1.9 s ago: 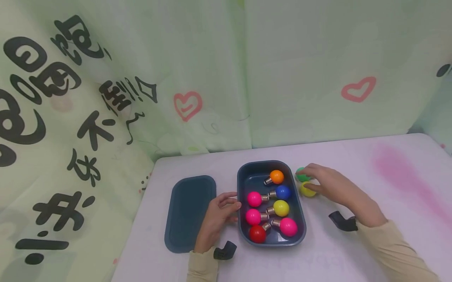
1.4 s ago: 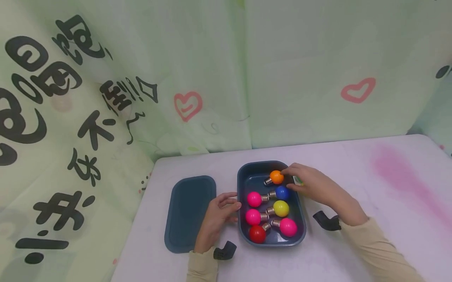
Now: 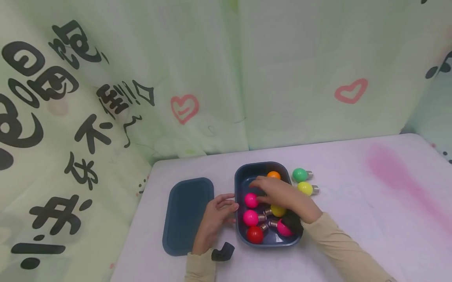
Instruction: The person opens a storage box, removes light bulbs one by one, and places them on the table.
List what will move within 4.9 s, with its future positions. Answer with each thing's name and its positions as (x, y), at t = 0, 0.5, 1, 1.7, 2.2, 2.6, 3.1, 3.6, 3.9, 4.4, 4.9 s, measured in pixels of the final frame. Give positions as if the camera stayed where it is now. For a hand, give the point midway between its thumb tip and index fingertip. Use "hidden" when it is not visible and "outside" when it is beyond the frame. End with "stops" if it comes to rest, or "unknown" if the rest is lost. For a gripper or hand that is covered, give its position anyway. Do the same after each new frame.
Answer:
pink light bulb: (252, 201) (252, 200) (252, 198) (252, 196) (258, 195) (266, 194) (277, 193) (287, 193) (292, 194) (300, 194) (306, 198)
right hand: (259, 193) (257, 196) (256, 196) (256, 195) (263, 196) (271, 195) (283, 195) (291, 196) (296, 197) (304, 193) (310, 200)

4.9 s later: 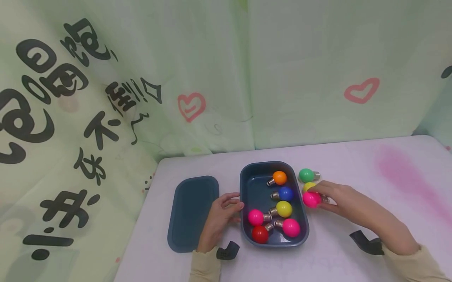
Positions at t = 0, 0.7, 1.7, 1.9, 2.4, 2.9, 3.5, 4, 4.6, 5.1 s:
right hand: (316, 201) (317, 205) (318, 202) (313, 201) (303, 197) (288, 201) (273, 208) (264, 210) (259, 211) (257, 214)

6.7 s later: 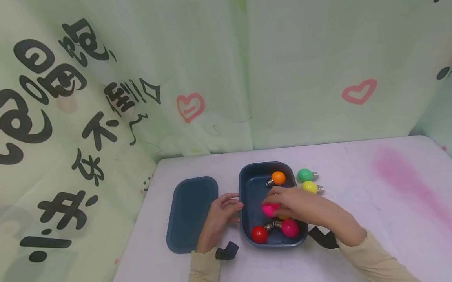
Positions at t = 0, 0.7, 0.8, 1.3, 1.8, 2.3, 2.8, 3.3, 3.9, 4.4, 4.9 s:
pink light bulb: (271, 208) (289, 208) (291, 208) (301, 209) (310, 209) (316, 213) (317, 218) stops
right hand: (275, 212) (292, 212) (294, 213) (303, 214) (311, 213) (317, 217) (318, 221) (319, 226) (319, 224) (320, 220) (309, 219)

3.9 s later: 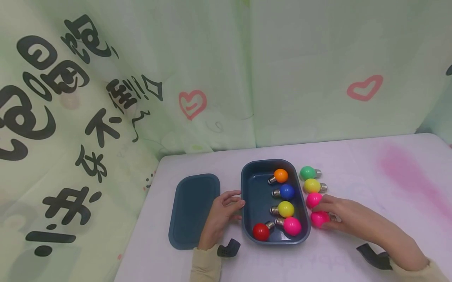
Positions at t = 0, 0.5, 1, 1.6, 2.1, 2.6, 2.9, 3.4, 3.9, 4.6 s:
right hand: (321, 222) (323, 218) (312, 217) (297, 218) (284, 220) (276, 225) (273, 226) (268, 229) (266, 230) (261, 230)

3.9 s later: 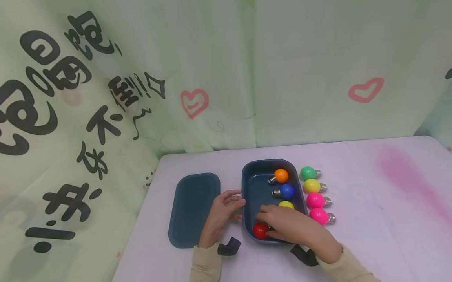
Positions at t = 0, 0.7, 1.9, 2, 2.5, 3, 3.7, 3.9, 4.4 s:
red light bulb: (261, 230) (259, 229) (282, 221) (286, 221) (301, 221) (313, 221) (325, 225) (325, 227) (327, 233)
right hand: (266, 230) (261, 230) (286, 226) (288, 226) (305, 228) (316, 228) (327, 231) (326, 232) (326, 237)

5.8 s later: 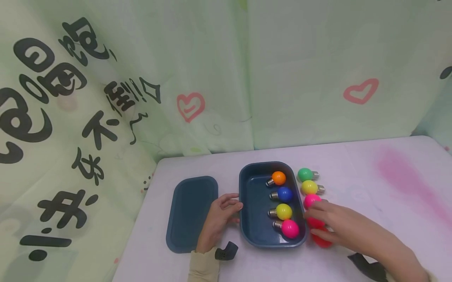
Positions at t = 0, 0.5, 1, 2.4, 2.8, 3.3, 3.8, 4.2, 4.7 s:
pink light bulb: (289, 229) (289, 229) (287, 228) (283, 231) (283, 229) (288, 220) (298, 212) (308, 204) (321, 195)
right hand: (313, 231) (296, 228) (287, 230) (285, 234) (285, 232) (292, 226) (300, 219) (311, 215) (323, 204)

